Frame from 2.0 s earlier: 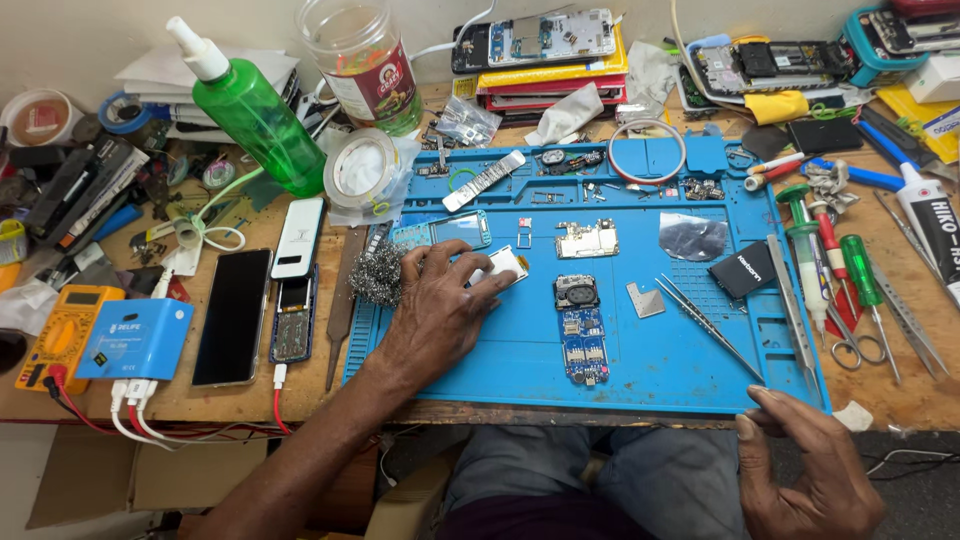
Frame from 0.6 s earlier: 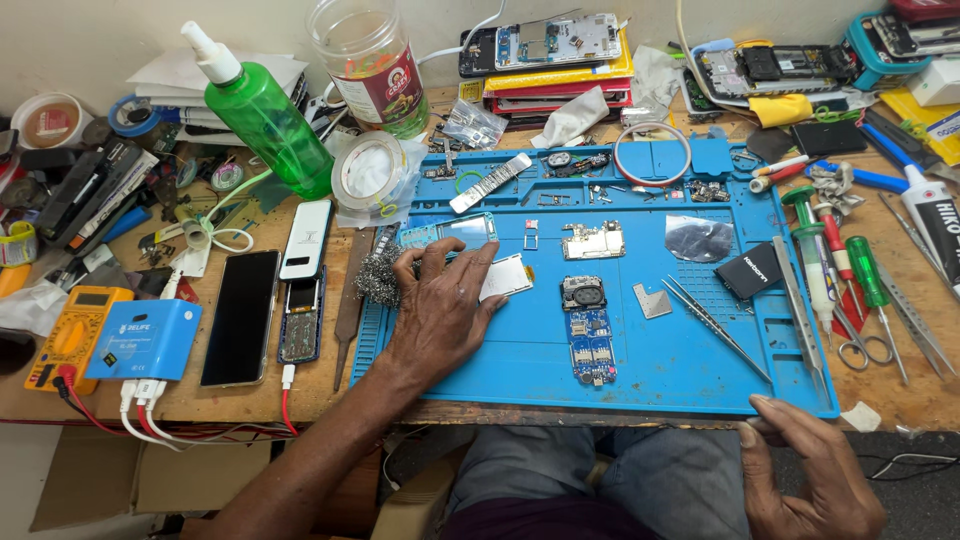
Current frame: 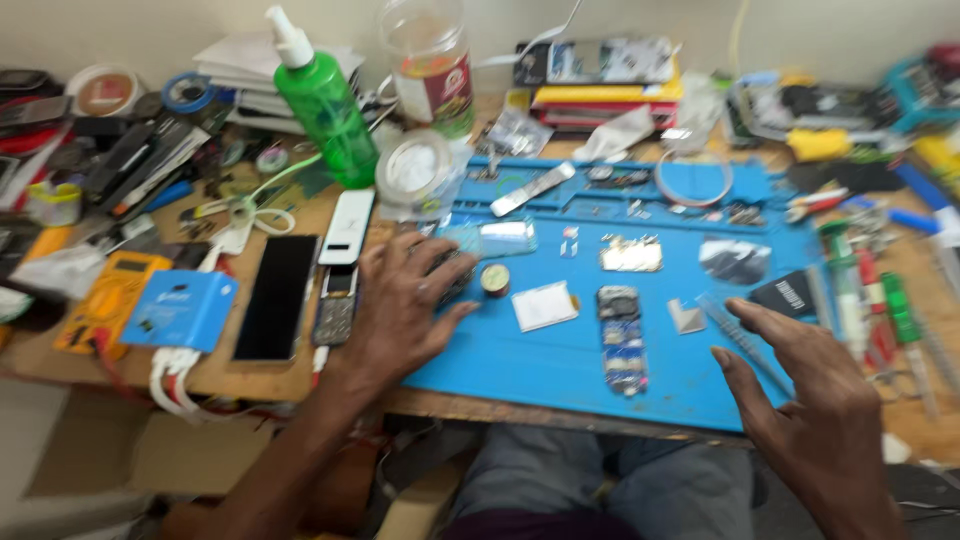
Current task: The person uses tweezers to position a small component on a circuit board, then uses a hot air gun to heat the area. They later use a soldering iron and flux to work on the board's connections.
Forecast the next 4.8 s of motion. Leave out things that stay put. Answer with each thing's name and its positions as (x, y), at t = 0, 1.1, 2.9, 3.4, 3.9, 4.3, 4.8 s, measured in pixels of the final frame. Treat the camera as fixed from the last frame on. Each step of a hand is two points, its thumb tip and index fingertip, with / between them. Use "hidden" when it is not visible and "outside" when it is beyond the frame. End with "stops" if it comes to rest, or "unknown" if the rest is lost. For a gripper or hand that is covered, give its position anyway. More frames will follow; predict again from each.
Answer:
white tissue: (615, 135) (556, 232) hidden hidden hidden (524, 301) (524, 301)
left hand: (466, 309)/(466, 259) (500, 324)/(500, 291) unknown
right hand: (715, 339)/(731, 287) (601, 221)/(588, 197) outside outside outside outside outside/(787, 526)

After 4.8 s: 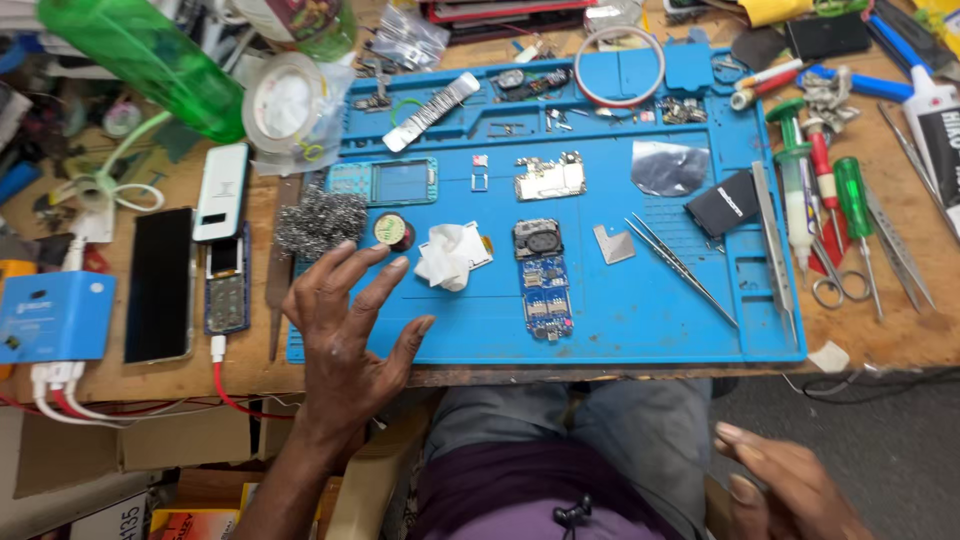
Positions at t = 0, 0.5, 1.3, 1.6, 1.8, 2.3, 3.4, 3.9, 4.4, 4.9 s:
white tissue: (447, 256) (447, 256) (447, 256) (447, 256) (447, 256) (447, 256) (447, 256) (447, 256) (447, 256) (416, 314)
small wire spool with green label: (393, 231) (393, 231) (393, 231) (393, 231) (393, 231) (393, 231) (391, 230) (377, 267) (386, 272) (395, 297)
left hand: (431, 324)/(406, 270) (429, 328)/(401, 271) (425, 329)/(399, 273) (427, 330)/(399, 273) (425, 341)/(400, 282) (333, 369)/(280, 319) (386, 263)/(373, 221) (366, 331)/(332, 279) (380, 325)/(352, 276) (378, 371)/(346, 310)
right hand: (736, 481)/(750, 456) (680, 440)/(692, 416) (672, 421)/(687, 398) (672, 411)/(685, 390) (667, 414)/(681, 395) (798, 462)/(833, 444) (631, 415)/(635, 394) (452, 310)/(447, 249) (474, 287)/(466, 281) (440, 314)/(424, 265)

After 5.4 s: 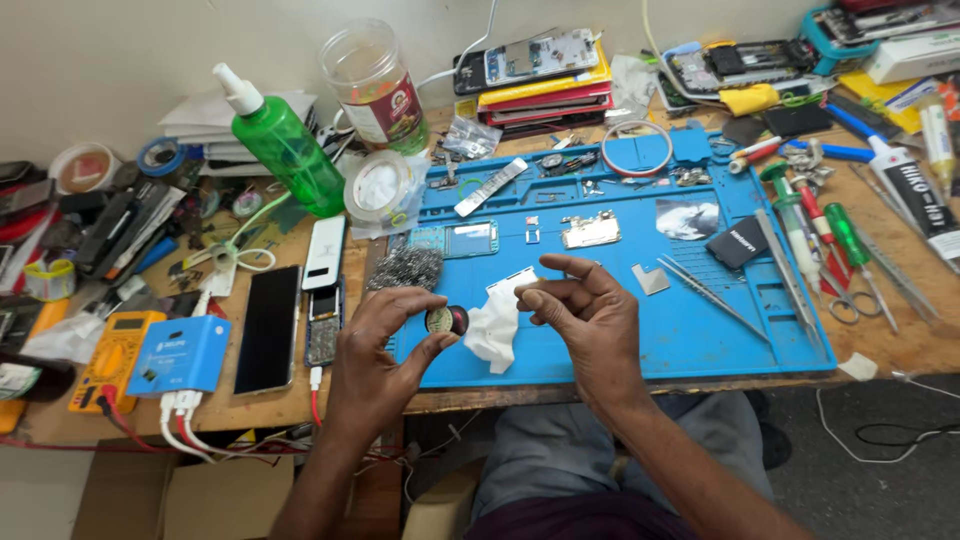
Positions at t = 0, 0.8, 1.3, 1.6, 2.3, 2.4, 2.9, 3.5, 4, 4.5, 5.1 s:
white tissue: (492, 330) (492, 330) (492, 330) (492, 330) (492, 330) (492, 330) (492, 330) (485, 350) (401, 302) (390, 297) (390, 297)
small white LCD panel: (513, 285) (513, 285) (513, 285) (513, 285) (513, 285) (517, 298) (532, 264) stops
blue phone circuit board: (585, 299) (585, 299) (585, 299) (585, 299) (625, 290) (627, 283) (619, 286) stops
left hand: (451, 344)/(437, 305) (455, 340)/(455, 310) (522, 339)/(519, 314) (501, 328)/(491, 304) (497, 326)/(494, 319) (498, 326)/(493, 318) (500, 336)/(501, 327) (495, 363)/(498, 357) (379, 282)/(381, 257) (522, 345)/(516, 335) (511, 362)/(529, 346)
right hand: (528, 300)/(536, 264) (534, 331)/(532, 296) (538, 330)/(540, 298) (580, 359)/(609, 284) (540, 324)/(522, 273) (532, 312)/(512, 264) (510, 321)/(507, 313) (519, 312)/(521, 324) (532, 327)/(539, 326) (541, 330)/(545, 331) (572, 385)/(562, 347)

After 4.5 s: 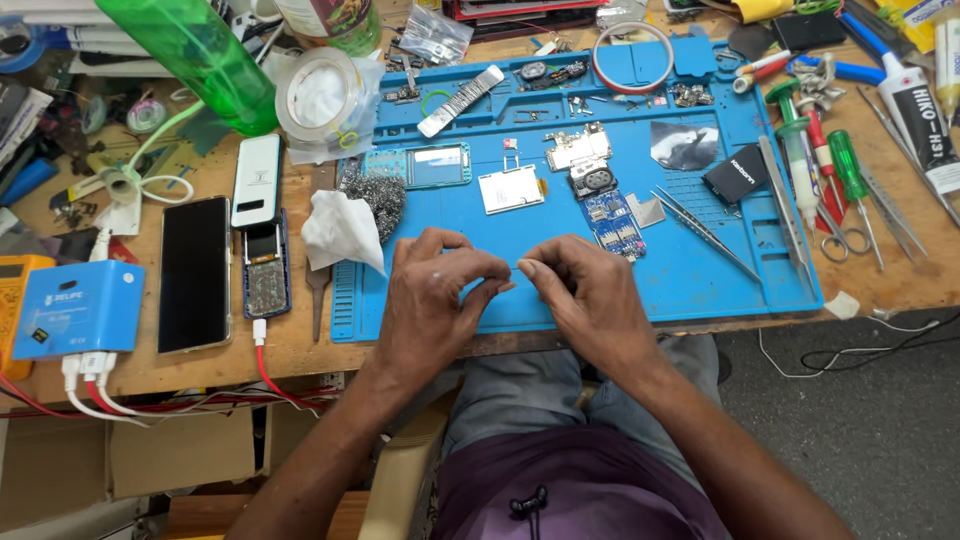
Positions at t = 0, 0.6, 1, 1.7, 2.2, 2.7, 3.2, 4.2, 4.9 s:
yellow soldering iron: hidden hidden hidden outside outside (827, 295) (555, 319) (635, 373) (619, 366)
left hand: (509, 286)/(503, 275) (494, 304)/(515, 286) (507, 316)/(522, 291) (494, 310)/(527, 281) (484, 320)/(502, 293) (511, 300)/(516, 283) (506, 303)/(513, 284) (531, 340)/(515, 299) (529, 334)/(516, 298)
right hand: (530, 268)/(533, 268) (563, 328)/(554, 288) (548, 348)/(541, 295) (905, 376)/(917, 351) outside unknown

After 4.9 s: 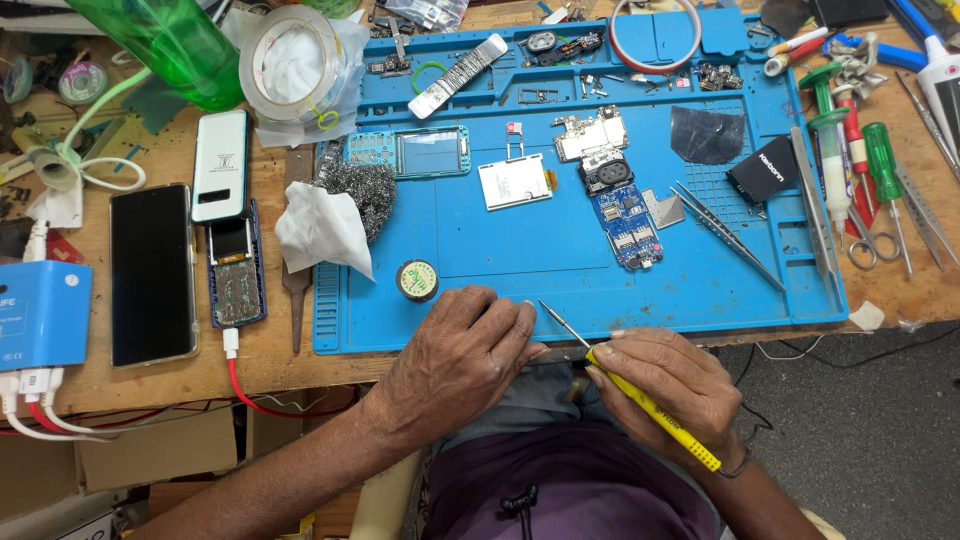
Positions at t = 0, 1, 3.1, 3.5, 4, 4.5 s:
yellow soldering iron: (642, 396) (654, 386) (903, 187) outside (870, 234) (821, 257)
flux syringe with green plunger: (831, 145) (831, 145) (902, 116) (894, 106) (587, 109) (566, 135)
left hand: (541, 353)/(525, 312) (536, 358)/(530, 307) (523, 322)/(523, 272) (640, 252)/(629, 145) (626, 137)/(556, 23) (595, 153)/(534, 64)
right hand: (588, 368)/(602, 349) (600, 360)/(610, 337) (917, 163)/outside (882, 182)/outside (766, 222)/(894, 150) (747, 228)/(828, 181)

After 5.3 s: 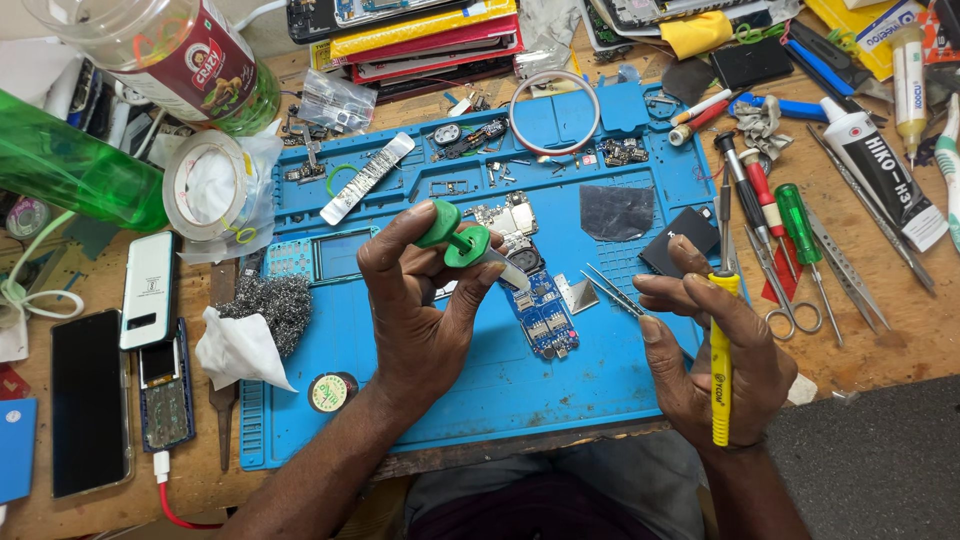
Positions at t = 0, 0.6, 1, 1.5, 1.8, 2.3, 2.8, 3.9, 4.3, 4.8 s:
yellow soldering iron: (722, 342) (718, 342) (716, 340) (713, 341) (712, 341) (721, 343) (720, 352) (720, 320) (752, 376) (750, 340)
flux syringe with green plunger: (474, 249) (476, 249) (466, 246) (479, 250) (479, 251) (458, 235) (302, 176) (283, 317) (187, 295) (161, 295)
left hand: (497, 274)/(432, 214) (500, 273)/(438, 215) (491, 270)/(420, 213) (502, 274)/(440, 216) (503, 274)/(445, 216) (480, 254)/(401, 206) (319, 205)/(282, 125) (279, 343)/(262, 301) (199, 317)/(171, 275) (333, 199)/(320, 162)
right hand: (644, 322)/(694, 275) (641, 320)/(691, 275) (641, 319)/(690, 274) (641, 318)/(685, 273) (640, 319)/(684, 273) (647, 317)/(696, 274) (672, 324)/(693, 278) (696, 296)/(692, 241) (717, 332)/(713, 268) (722, 302)/(735, 240)

